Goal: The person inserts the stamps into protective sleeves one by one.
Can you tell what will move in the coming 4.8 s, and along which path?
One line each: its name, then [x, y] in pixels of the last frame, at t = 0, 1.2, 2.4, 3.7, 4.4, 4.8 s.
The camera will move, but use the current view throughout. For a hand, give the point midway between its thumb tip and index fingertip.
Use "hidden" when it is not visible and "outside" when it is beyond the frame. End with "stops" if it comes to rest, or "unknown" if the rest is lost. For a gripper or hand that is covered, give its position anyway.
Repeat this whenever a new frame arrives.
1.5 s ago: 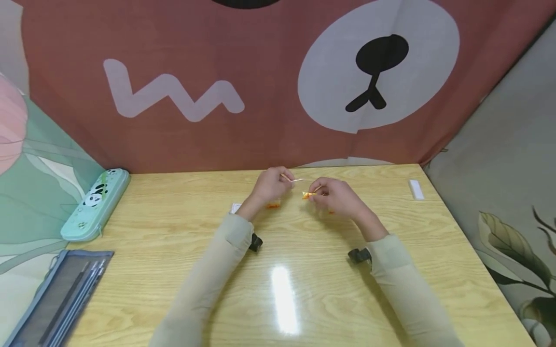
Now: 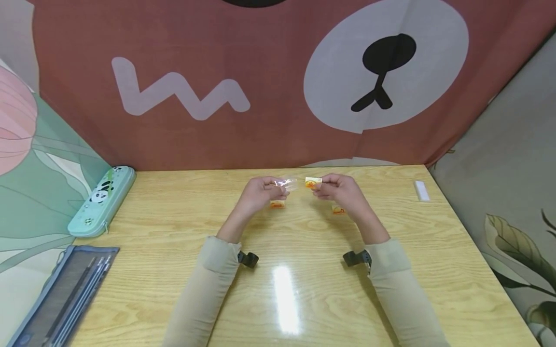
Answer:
orange and yellow stamp: [314, 183] [312, 196] [308, 192] stops
clear plastic sleeve: [286, 185] [289, 200] [289, 194] stops

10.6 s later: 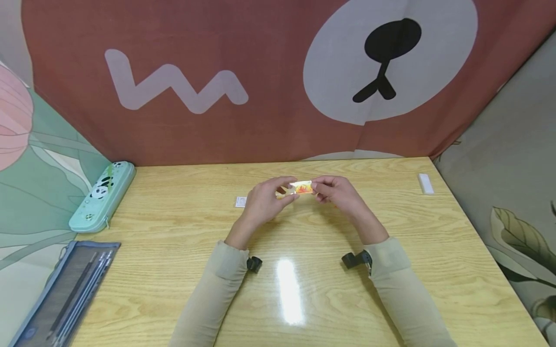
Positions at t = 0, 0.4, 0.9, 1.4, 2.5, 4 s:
clear plastic sleeve: [300, 188] [301, 188] [302, 189] [302, 189] [302, 185] [304, 198]
right hand: [313, 185] [313, 186] [314, 187] [313, 188] [330, 171] [349, 188]

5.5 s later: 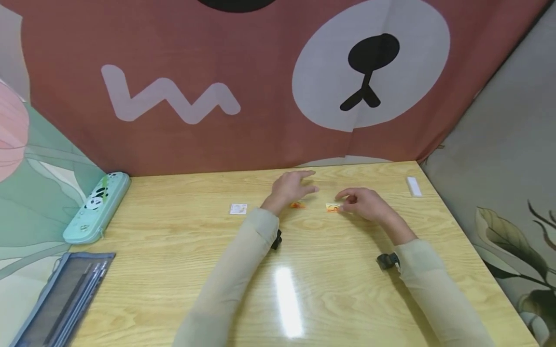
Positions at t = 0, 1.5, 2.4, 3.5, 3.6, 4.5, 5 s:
orange and yellow stamp: [333, 207] [334, 208] [332, 197] [305, 185] stops
clear plastic sleeve: hidden hidden [310, 183] [281, 186] [284, 188] stops
left hand: [319, 180] [326, 189] [312, 185] [286, 185] stops
right hand: [339, 203] [339, 207] [338, 198] [310, 184] stops

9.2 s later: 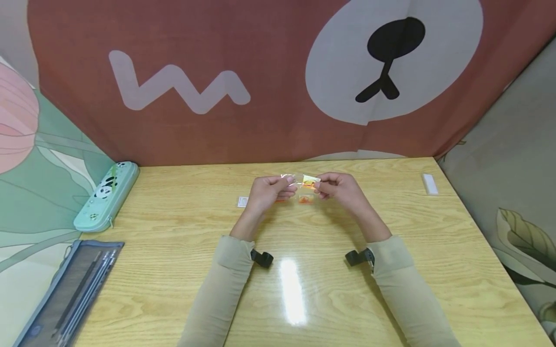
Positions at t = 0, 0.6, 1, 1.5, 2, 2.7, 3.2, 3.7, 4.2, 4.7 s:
clear plastic sleeve: [293, 181] [296, 182] [296, 182] [296, 184] [297, 184] [296, 184] [296, 183] [298, 185] [301, 187] [304, 188]

